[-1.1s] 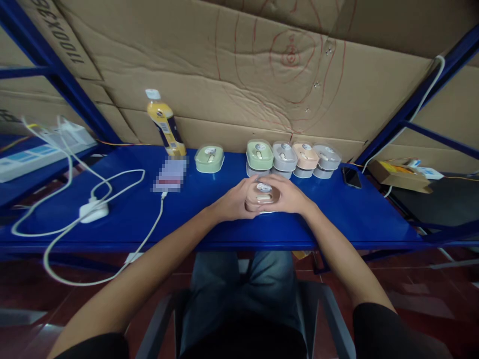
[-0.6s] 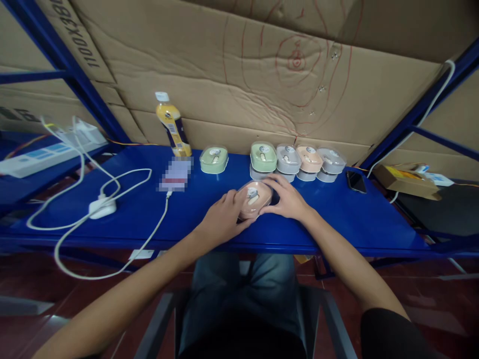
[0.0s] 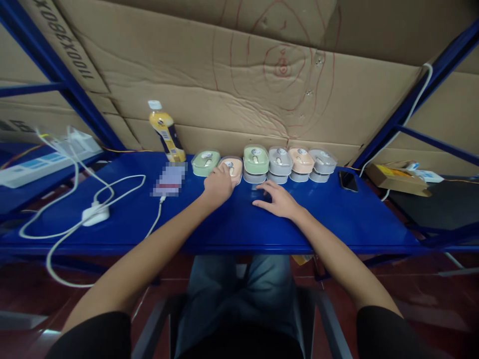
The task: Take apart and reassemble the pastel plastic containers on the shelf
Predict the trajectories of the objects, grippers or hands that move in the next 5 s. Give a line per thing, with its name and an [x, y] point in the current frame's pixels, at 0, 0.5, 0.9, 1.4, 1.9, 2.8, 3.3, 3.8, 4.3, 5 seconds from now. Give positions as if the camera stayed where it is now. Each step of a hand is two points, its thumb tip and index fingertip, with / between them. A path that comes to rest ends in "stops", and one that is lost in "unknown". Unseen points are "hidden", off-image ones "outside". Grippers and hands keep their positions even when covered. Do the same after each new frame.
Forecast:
green plastic container: [205, 163] [212, 161] [206, 153] [257, 197] [256, 198] [255, 197] [256, 200] [256, 201] [219, 147] [232, 157]
left hand: [236, 182]/[224, 167] [218, 166]/[203, 154] [215, 162]/[196, 149] [253, 213]/[262, 178] [250, 210]/[258, 196] [253, 210]/[254, 184] [255, 218]/[258, 180] [257, 219]/[259, 182] [229, 160]/[203, 143] [235, 157]/[223, 148]
right hand: [252, 204]/[253, 191] [252, 202]/[254, 191] [255, 197]/[256, 189] [255, 215]/[256, 176] [276, 196]/[275, 182] [267, 203]/[264, 178] [255, 213]/[251, 185] [254, 214]/[252, 187] [319, 167]/[336, 154] [313, 172]/[330, 157]

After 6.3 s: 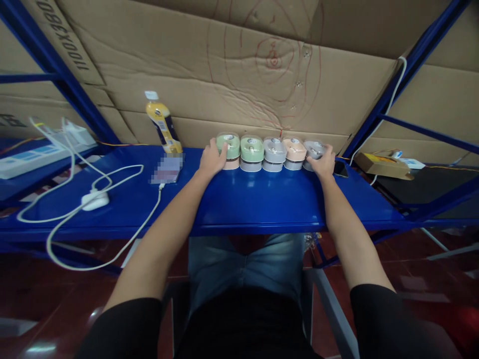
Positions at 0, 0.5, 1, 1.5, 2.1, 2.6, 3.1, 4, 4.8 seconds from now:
grey plastic container: [315, 151] [329, 132] [256, 176] [258, 183] [256, 180] [240, 173] [250, 175] [258, 182] [258, 183]
clear plastic lid: [315, 148] [331, 130] [256, 173] [263, 175] [287, 176] [285, 179] [290, 170] [260, 179] [260, 180]
left hand: [225, 145]/[218, 141] [236, 150]/[230, 143] [253, 192]/[252, 161] [255, 199]/[257, 167] [254, 188]/[256, 184] [238, 183]/[231, 177] [248, 189]/[248, 171] [258, 202]/[258, 163] [259, 204]/[261, 168]
right hand: [306, 158]/[322, 146] [318, 142]/[337, 128] [265, 193]/[257, 162] [265, 186]/[261, 166] [287, 187]/[284, 172] [288, 191]/[283, 173] [285, 180]/[283, 164] [256, 195]/[250, 171] [255, 195]/[251, 173]

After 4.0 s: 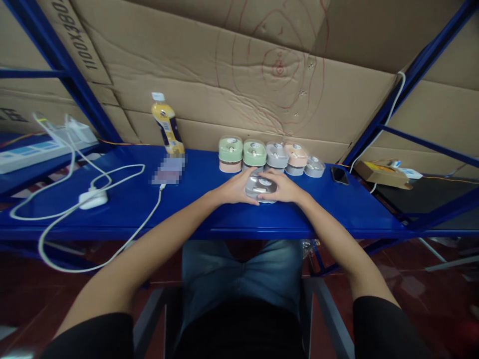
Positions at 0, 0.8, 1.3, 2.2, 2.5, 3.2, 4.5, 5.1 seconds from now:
pink plastic container: [230, 168] [230, 168] [230, 168] [230, 168] [218, 166] [198, 164] stops
green plastic container: [231, 150] [231, 150] [231, 150] [231, 150] [219, 149] [197, 147] stops
green plastic container: [254, 153] [254, 153] [254, 153] [254, 153] [244, 152] [224, 152] stops
grey plastic container: [252, 169] [252, 169] [252, 169] [252, 169] [240, 169] [223, 170] stops
grey plastic container: [277, 155] [277, 155] [277, 155] [277, 155] [267, 154] [249, 153] stops
grey plastic container: [275, 171] [275, 171] [275, 171] [275, 171] [265, 171] [248, 170] stops
pink plastic container: [296, 155] [296, 155] [296, 155] [296, 155] [287, 153] [271, 152] stops
grey plastic container: [295, 171] [295, 171] [295, 171] [295, 171] [284, 169] [269, 168] stops
grey plastic container: [261, 186] [261, 188] [259, 188] [258, 187] [259, 187] [263, 184] [306, 165] [307, 164]
grey plastic container: [314, 167] [314, 167] [314, 167] [310, 166] [302, 165] [289, 163] [289, 163] [290, 174]
clear plastic lid: [263, 183] [263, 185] [261, 185] [258, 184] [259, 184] [263, 180] [306, 161] [307, 161]
left hand: [259, 207]/[261, 168] [261, 209]/[264, 172] [259, 207]/[262, 174] [256, 203]/[260, 174] [256, 203]/[259, 174] [259, 205]/[258, 166] [257, 193]/[255, 175] [257, 193]/[254, 177]
right hand: [258, 199]/[252, 175] [256, 200]/[253, 177] [258, 204]/[252, 175] [318, 157]/[315, 161] [311, 157]/[307, 160] [265, 190]/[261, 168] [305, 161]/[310, 157] [286, 166]/[292, 168]

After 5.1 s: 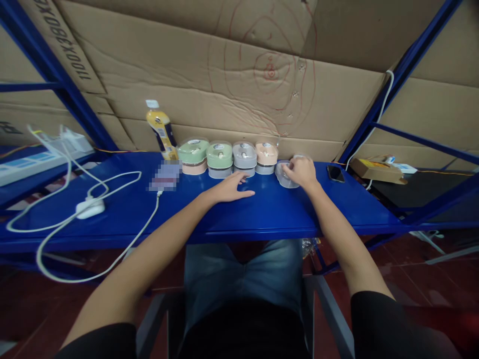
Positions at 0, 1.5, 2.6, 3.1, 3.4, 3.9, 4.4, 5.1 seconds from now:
pink plastic container: [266, 154] [266, 154] [266, 154] [266, 154] [266, 154] [266, 154] [266, 154] [277, 138]
grey plastic container: [287, 175] [255, 185] [261, 189] [261, 190] [260, 189] [286, 183] [282, 164] [282, 164]
left hand: [254, 194]/[251, 178] [249, 193]/[249, 187] [260, 207]/[260, 171] [260, 211]/[260, 172] [256, 206]/[255, 171] [252, 194]/[252, 177] [252, 194]/[252, 180] [254, 189]/[252, 172]
right hand: [281, 166]/[288, 168] [275, 177]/[284, 174] [255, 200]/[251, 178] [252, 202]/[249, 182] [259, 203]/[254, 178] [285, 191]/[295, 176] [285, 160]/[287, 159] [276, 149]/[285, 138]

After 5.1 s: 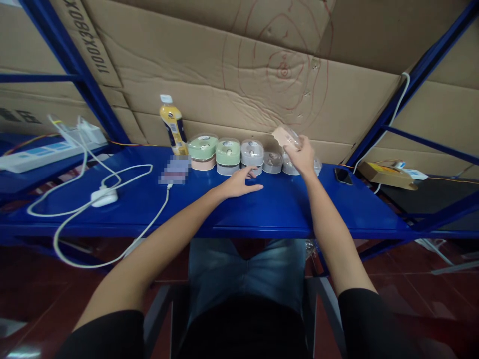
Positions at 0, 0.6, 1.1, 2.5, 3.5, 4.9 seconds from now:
pink plastic container: [287, 138] [262, 185] [263, 187] [254, 186] [265, 188] [314, 156]
left hand: [261, 188]/[259, 170] [261, 200]/[262, 169] [261, 195]/[263, 189] [252, 199]/[257, 174] [259, 207]/[264, 173] [258, 187]/[258, 168]
right hand: [285, 149]/[295, 137] [261, 200]/[254, 173] [283, 185]/[282, 172] [268, 192]/[262, 169] [260, 200]/[255, 176] [305, 157]/[326, 152]

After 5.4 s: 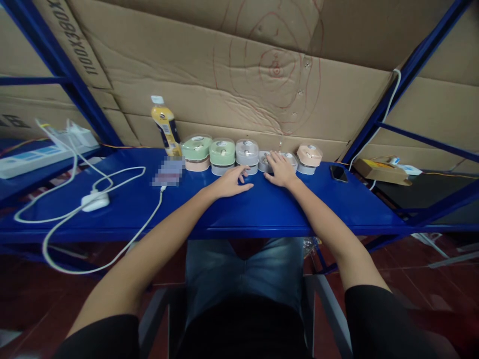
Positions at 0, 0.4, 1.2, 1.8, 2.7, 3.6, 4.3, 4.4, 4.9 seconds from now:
grey plastic container: [266, 162] [270, 174] [262, 186] [261, 188] [250, 178] [262, 188] [260, 188] [259, 188] [271, 179]
clear plastic lid: [266, 159] [270, 170] [259, 177] [279, 172] [285, 182] [263, 184] [261, 185] [260, 185] [271, 176]
left hand: [253, 187]/[252, 171] [252, 187]/[252, 172] [254, 197]/[255, 167] [255, 200]/[261, 185] [245, 189]/[245, 182] [257, 205]/[261, 171] [255, 204]/[259, 171] [255, 203]/[258, 170] [252, 189]/[253, 176]
right hand: [265, 175]/[265, 156] [261, 169]/[269, 164] [260, 194]/[254, 168] [276, 181]/[272, 168] [285, 193]/[279, 176] [259, 199]/[249, 178] [256, 200]/[248, 177] [256, 200]/[248, 176] [274, 191]/[275, 171]

